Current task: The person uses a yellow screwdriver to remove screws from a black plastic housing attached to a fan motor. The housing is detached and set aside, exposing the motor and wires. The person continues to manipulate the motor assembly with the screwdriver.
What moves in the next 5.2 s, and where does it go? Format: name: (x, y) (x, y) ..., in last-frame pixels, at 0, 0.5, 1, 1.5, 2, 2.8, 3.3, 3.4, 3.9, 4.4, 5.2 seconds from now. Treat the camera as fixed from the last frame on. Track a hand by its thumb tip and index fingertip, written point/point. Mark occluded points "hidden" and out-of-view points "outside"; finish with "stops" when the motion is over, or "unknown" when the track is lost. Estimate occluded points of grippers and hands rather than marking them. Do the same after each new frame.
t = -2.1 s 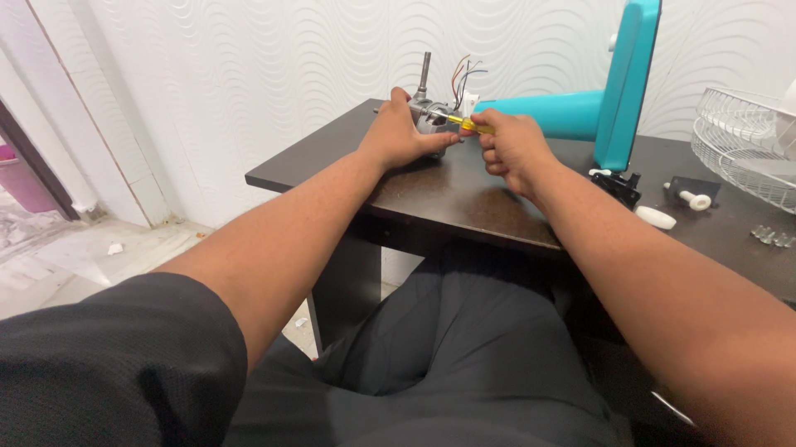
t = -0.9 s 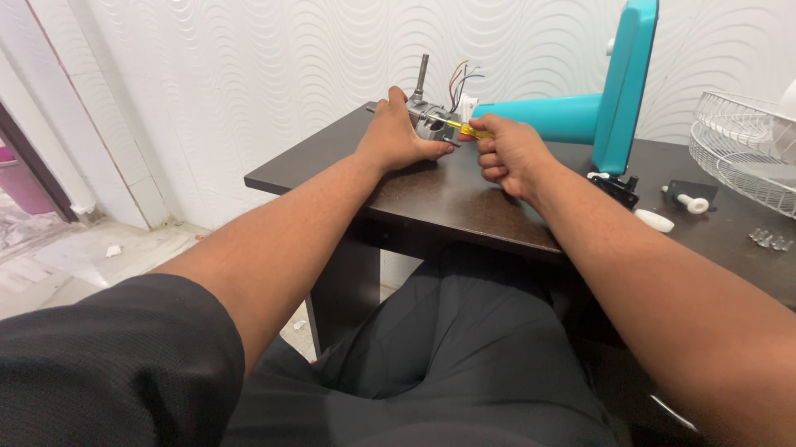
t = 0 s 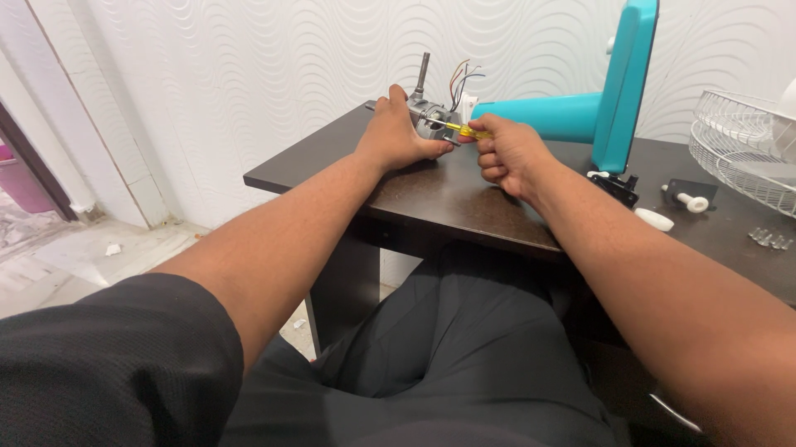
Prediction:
yellow screwdriver: (464, 130) (463, 129) (461, 131) (455, 128) (453, 129) (449, 137) (450, 125) (453, 126) (466, 125) (476, 119) (471, 119)
left hand: (447, 153)/(400, 101) (446, 152)/(398, 101) (445, 151)/(397, 100) (438, 152)/(397, 103) (443, 153)/(397, 100) (437, 157)/(399, 106) (443, 162)/(408, 83) (439, 165)/(412, 78) (424, 137)/(417, 85) (419, 118)/(416, 94) (413, 115)/(415, 95)
right hand: (476, 122)/(465, 138) (477, 122)/(461, 138) (473, 122)/(456, 138) (466, 122)/(456, 137) (463, 123)/(458, 137) (455, 137)/(456, 152) (455, 127)/(458, 132) (459, 126)/(464, 133) (465, 126)/(475, 124) (468, 120)/(475, 111) (467, 124)/(467, 113)

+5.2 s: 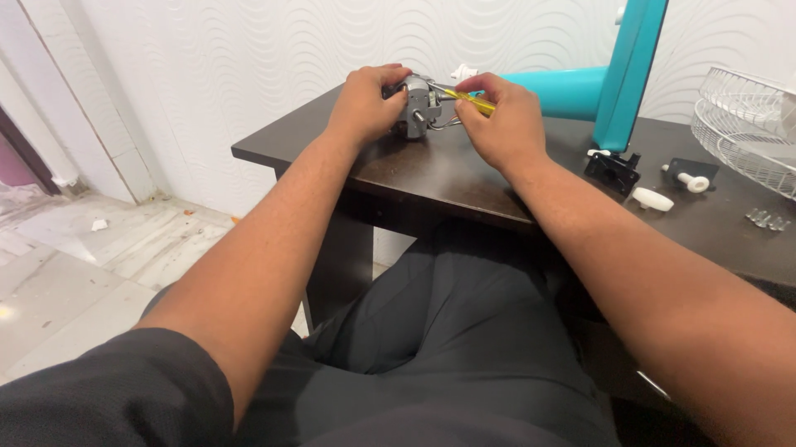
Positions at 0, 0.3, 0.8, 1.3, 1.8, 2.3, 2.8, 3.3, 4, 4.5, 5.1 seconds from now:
yellow screwdriver: (465, 98) (467, 100) (448, 102) (445, 104) (448, 106) (452, 102) (453, 106) (440, 110) stops
left hand: (403, 94)/(405, 72) (403, 103)/(405, 73) (437, 133)/(397, 91) (438, 127)/(420, 103) (437, 128)/(404, 93) (435, 130)/(406, 99) (432, 129)/(396, 82) (430, 131)/(398, 74) (429, 133)/(396, 74) (429, 130)/(395, 73) (436, 132)/(403, 79)
right hand: (460, 103)/(460, 91) (460, 102)/(460, 90) (455, 95)/(453, 94) (454, 93)/(452, 100) (460, 93)/(451, 105) (464, 90)/(455, 103) (461, 96)/(458, 115) (450, 108)/(438, 126) (439, 118)/(441, 108) (455, 101)/(451, 115) (451, 103)/(445, 126)

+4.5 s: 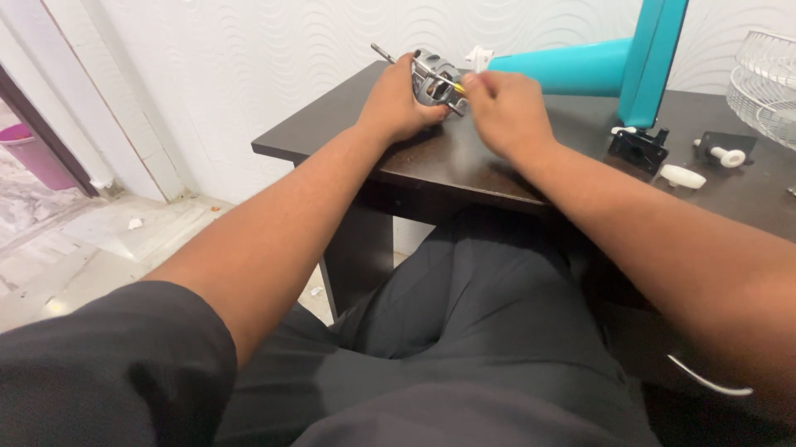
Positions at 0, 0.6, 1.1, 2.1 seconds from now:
yellow screwdriver: (460, 88) (455, 90) (459, 87) (472, 69)
left hand: (444, 112)/(408, 54) (451, 113)/(417, 60) (450, 111)/(413, 61) (427, 60)/(415, 77)
right hand: (471, 79)/(466, 94) (466, 82)/(460, 105) (459, 87)/(467, 102) (464, 77)/(470, 63)

